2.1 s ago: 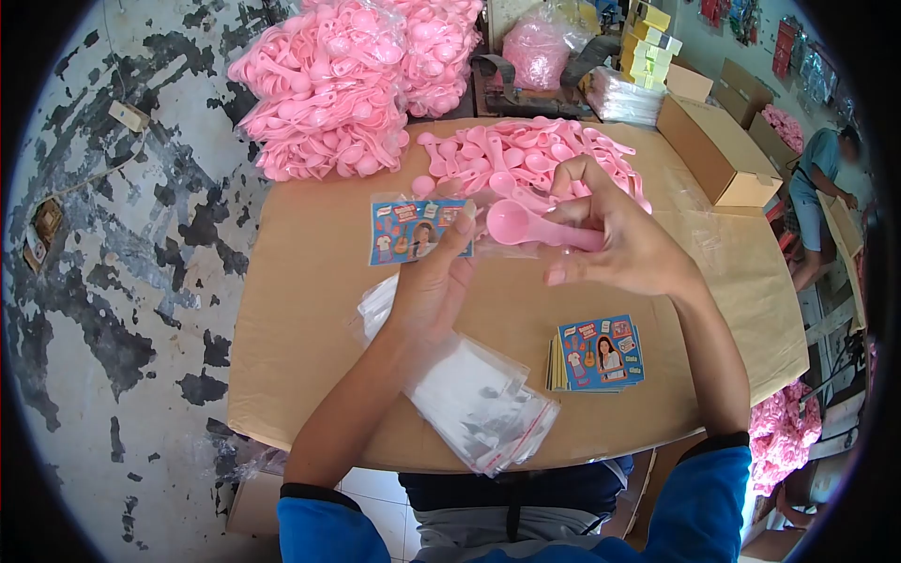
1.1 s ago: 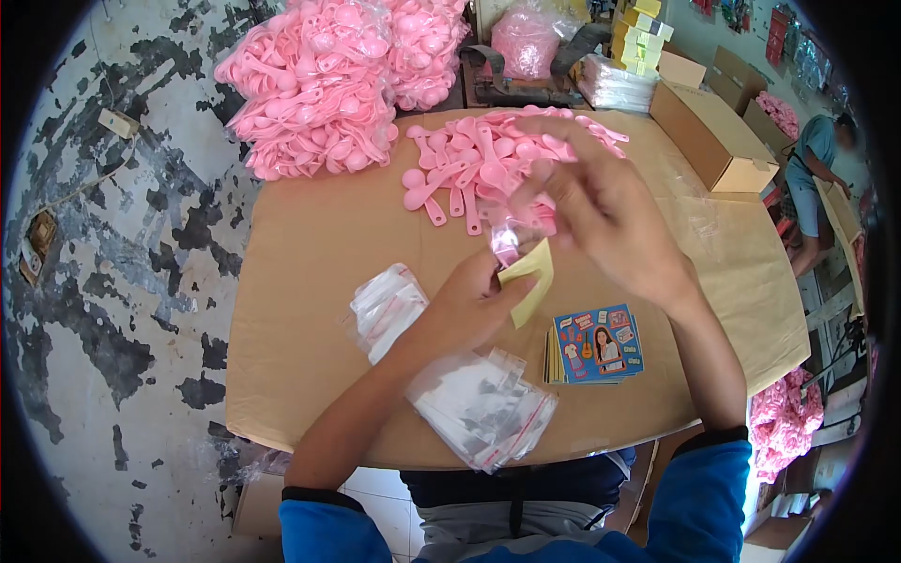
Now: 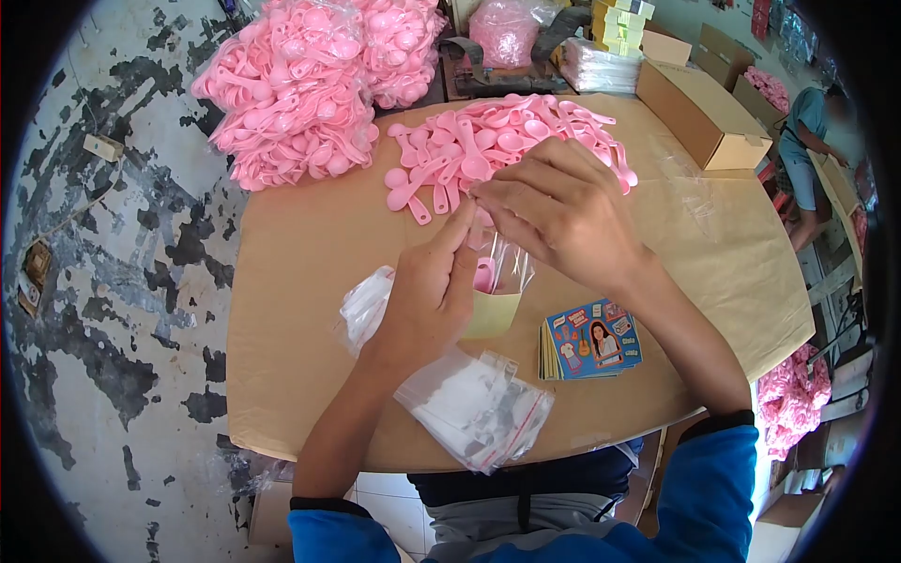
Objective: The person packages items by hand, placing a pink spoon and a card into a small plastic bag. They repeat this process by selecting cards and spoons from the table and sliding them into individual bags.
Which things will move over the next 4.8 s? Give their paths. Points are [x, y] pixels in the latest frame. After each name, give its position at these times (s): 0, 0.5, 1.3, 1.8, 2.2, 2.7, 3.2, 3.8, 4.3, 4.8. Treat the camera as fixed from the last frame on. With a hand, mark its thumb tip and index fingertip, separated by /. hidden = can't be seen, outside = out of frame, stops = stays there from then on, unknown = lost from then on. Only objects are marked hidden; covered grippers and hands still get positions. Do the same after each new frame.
pink plastic spoon: [484, 277] [498, 283] [495, 286] [468, 246] [483, 248] [504, 237] [502, 241] [503, 252] [503, 257] [499, 242]
blue picture card with yellow back: [491, 315] [503, 326] [499, 327] [479, 290] [492, 286] [515, 285] [508, 290] [507, 304] [506, 307] [509, 296]
small clear plastic bag: [500, 279] [512, 288] [506, 292] [477, 261] [489, 259] [513, 261] [509, 262] [510, 289] [507, 292] [512, 279]
left hand: [467, 241]/[469, 195] [484, 250]/[497, 197] [483, 246]/[489, 216] [447, 200]/[461, 195] [468, 209]/[490, 202] [485, 228]/[492, 209] [486, 227]/[498, 212] [480, 249]/[501, 240] [473, 257]/[475, 261] [487, 292]/[470, 246]
right hand: [502, 216]/[496, 193] [525, 197]/[526, 176] [505, 211]/[515, 201] [708, 149]/[695, 158] [675, 130]/[660, 109] [525, 228]/[519, 214] [529, 238]/[511, 217] [562, 246]/[538, 248] [560, 259]/[546, 262] [534, 255]/[514, 211]

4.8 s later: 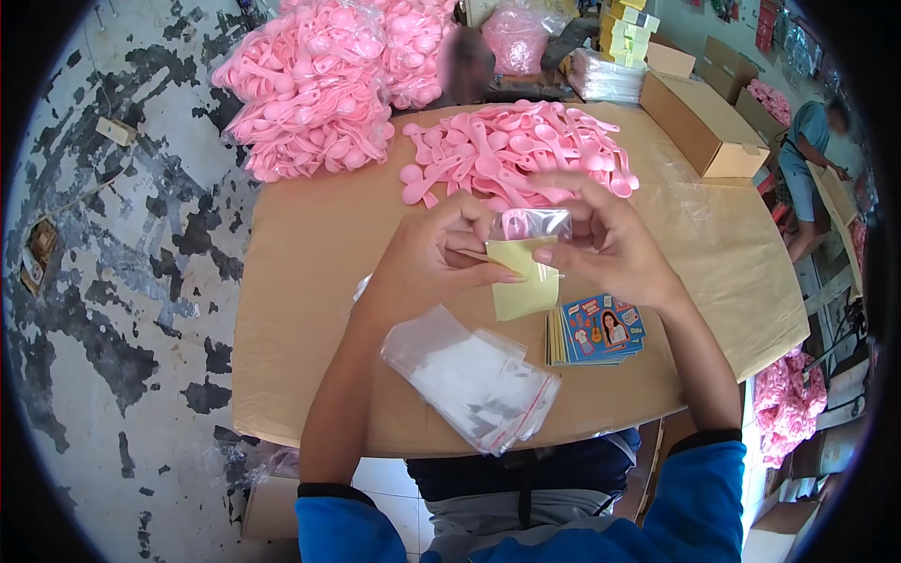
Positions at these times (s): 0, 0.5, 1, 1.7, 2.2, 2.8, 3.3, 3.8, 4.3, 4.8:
small clear plastic bag: hidden hidden [461, 357] [484, 300] [457, 258] [430, 205] [439, 201] [396, 194] [400, 202] [431, 207]
blue picture card with yellow back: [602, 327] [602, 327] [602, 327] [602, 327] [597, 322] [562, 290] [495, 240] [534, 211] [511, 233] [488, 214]
left hand: [504, 274]/[489, 232] [408, 203]/[408, 178] [402, 376]/[431, 352] [492, 329]/[507, 285] [440, 192]/[461, 208] [438, 192]/[444, 230] [437, 187]/[469, 188] [451, 197]/[451, 189] [470, 205]/[471, 188] [489, 213]/[494, 205]
right hand: [547, 240]/[530, 201] [780, 341]/[780, 313] [489, 356]/[505, 334] [534, 284]/[536, 279] [598, 320]/[601, 299] [585, 289]/[574, 282] [503, 230]/[490, 219] [544, 205]/[535, 197] [523, 248]/[515, 236] [530, 233]/[519, 230]

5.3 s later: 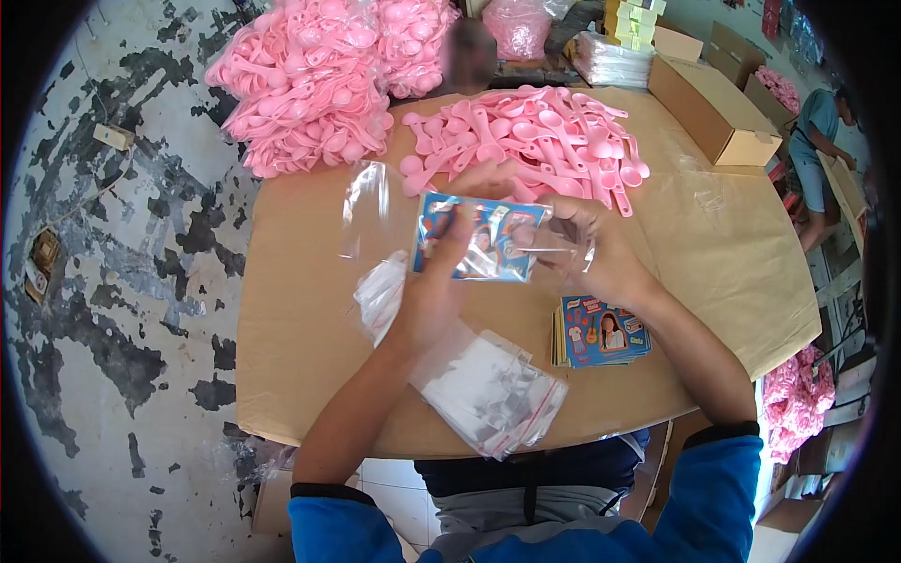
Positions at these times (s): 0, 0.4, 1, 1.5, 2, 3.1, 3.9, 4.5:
small clear plastic bag: [458, 229] [460, 231] [476, 233] [472, 242] [474, 233] [503, 235] [529, 250] [519, 254]
blue picture card with yellow back: [476, 238] [467, 238] [486, 237] [434, 237] [423, 229] [451, 233] [537, 271] [525, 281]
pink plastic spoon: hidden hidden hidden hidden [635, 161] [537, 235] [536, 240] [519, 243]
left hand: [472, 212]/[488, 165] [469, 214]/[482, 163] [480, 212]/[497, 171] [514, 268]/[484, 195] [503, 245]/[474, 189] [510, 239]/[500, 199] [557, 282]/[532, 202] [497, 218]/[507, 195]
right hand: [516, 233]/[506, 234] [515, 236]/[499, 232] [517, 239]/[513, 241] [521, 244]/[506, 238] [645, 191]/[641, 177] [553, 246]/[554, 179] [537, 197]/[508, 148] [535, 205]/[517, 165]

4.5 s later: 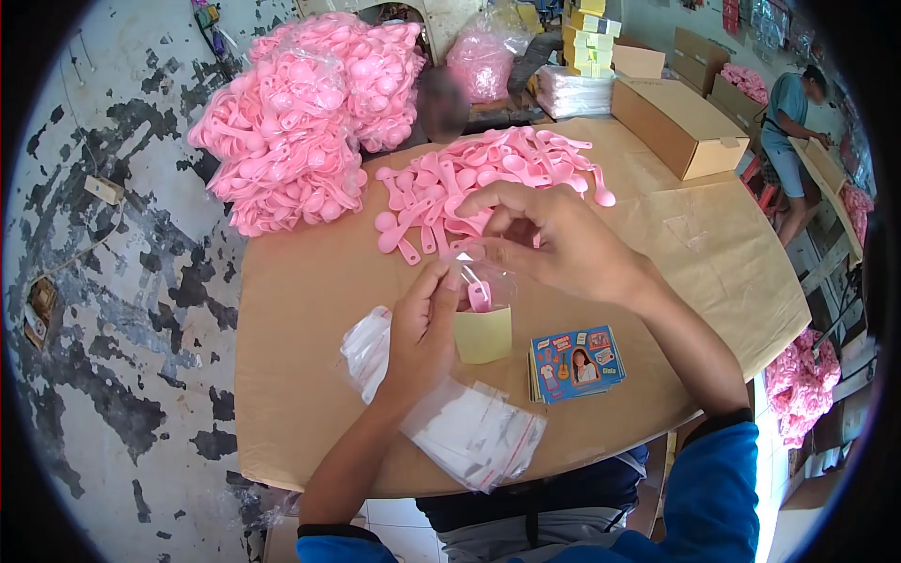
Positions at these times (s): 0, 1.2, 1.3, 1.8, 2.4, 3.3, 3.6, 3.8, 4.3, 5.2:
small clear plastic bag: [481, 307] [466, 295] [471, 300] [482, 314] [490, 309] [491, 337] [592, 352] [780, 383] hidden hidden
blue picture card with yellow back: [483, 335] [473, 327] [475, 331] [484, 335] [492, 328] [485, 354] [584, 373] [769, 398] hidden hidden
pink plastic spoon: [480, 297] [462, 285] [464, 285] [476, 295] [488, 284] [478, 300] [603, 305] hidden hidden hidden
left hand: [458, 275]/[469, 251] [439, 259]/[456, 249] [442, 264]/[458, 259] [456, 266]/[476, 248] [474, 286]/[480, 259] [475, 336]/[449, 321] [490, 356]/[483, 306] [475, 337]/[479, 298] [498, 345]/[516, 319] [470, 325]/[482, 292]
right hand: [490, 262]/[471, 226] [702, 185]/[696, 170] [717, 170]/[710, 151] [503, 300]/[486, 279] [514, 277]/[494, 261] [554, 286]/[537, 272] [617, 348]/[634, 286] [796, 373]/[809, 344] [740, 451]/[744, 446] [702, 309]/[734, 256]

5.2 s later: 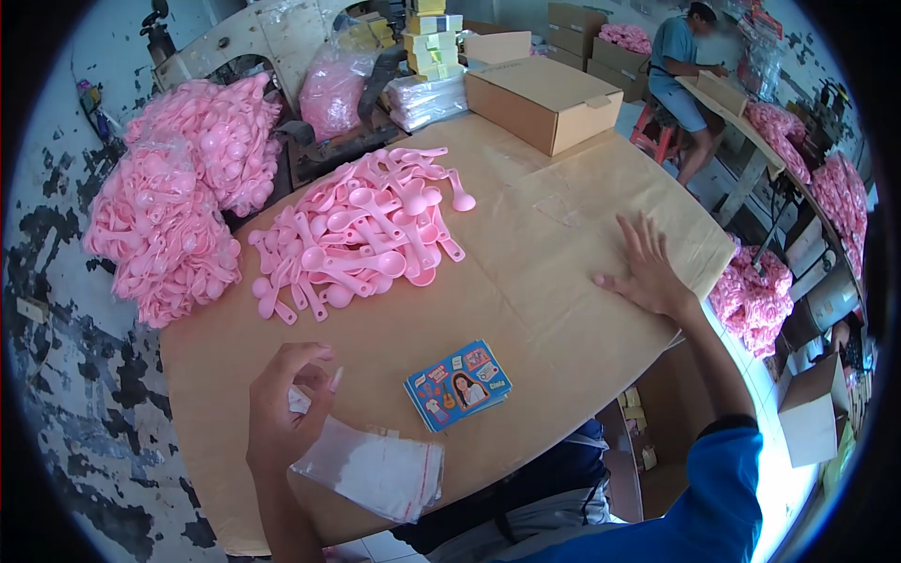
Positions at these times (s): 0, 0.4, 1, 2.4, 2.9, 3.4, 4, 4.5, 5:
small clear plastic bag: hidden hidden hidden hidden hidden hidden [340, 462] [339, 458] [293, 386]
left hand: [330, 380]/[325, 350] [335, 375]/[328, 341] [343, 371]/[341, 338] [326, 368]/[322, 334] [314, 366]/[311, 335] [308, 364]/[306, 337] [280, 390]/[277, 372] [270, 394]/[268, 370] [283, 416]/[290, 396]
right hand: [596, 284]/[623, 218] [501, 208]/[530, 155] [479, 182]/[490, 141] [483, 166]/[482, 140] [505, 157]/[507, 136] [516, 128]/[511, 127] [354, 448]/[343, 417] [360, 437]/[362, 422] [292, 366]/[285, 347]

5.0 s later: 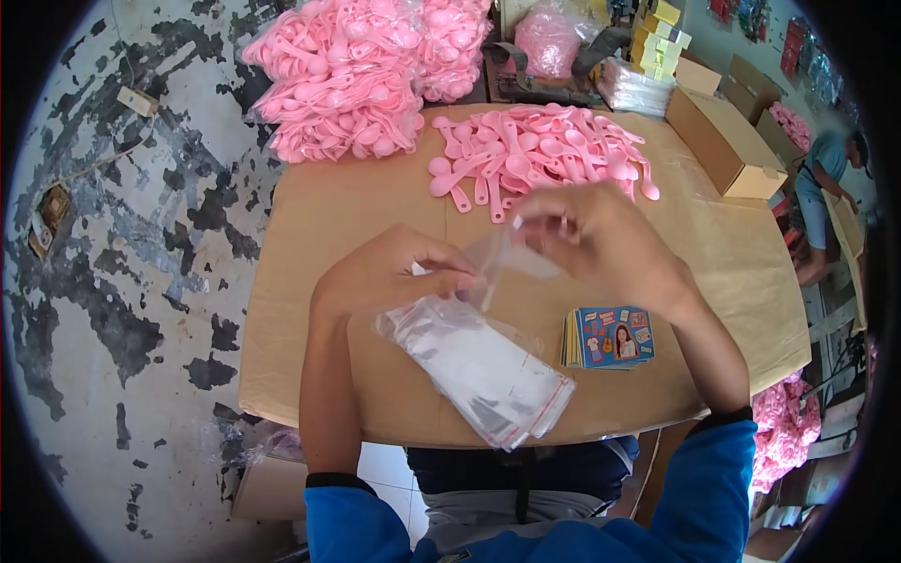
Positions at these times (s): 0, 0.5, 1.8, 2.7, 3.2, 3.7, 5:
small clear plastic bag: [500, 260] [462, 226] [540, 258] [517, 214] [524, 214] [511, 212] [574, 246]
blue picture card with yellow back: [615, 336] [615, 336] [615, 336] [612, 301] [619, 218] [589, 221] [565, 242]
left hand: [464, 286]/[471, 271] [466, 208]/[473, 198] [474, 302]/[471, 187] [525, 184]/[521, 177] [537, 199]/[530, 188] [534, 190]/[529, 183] [573, 219]/[568, 174]
right hand: [528, 239]/[524, 218] [494, 280]/[495, 247] [566, 239]/[554, 238] [628, 310]/[630, 293] [628, 239]/[618, 233] [598, 246]/[588, 240] [590, 257]/[590, 257]

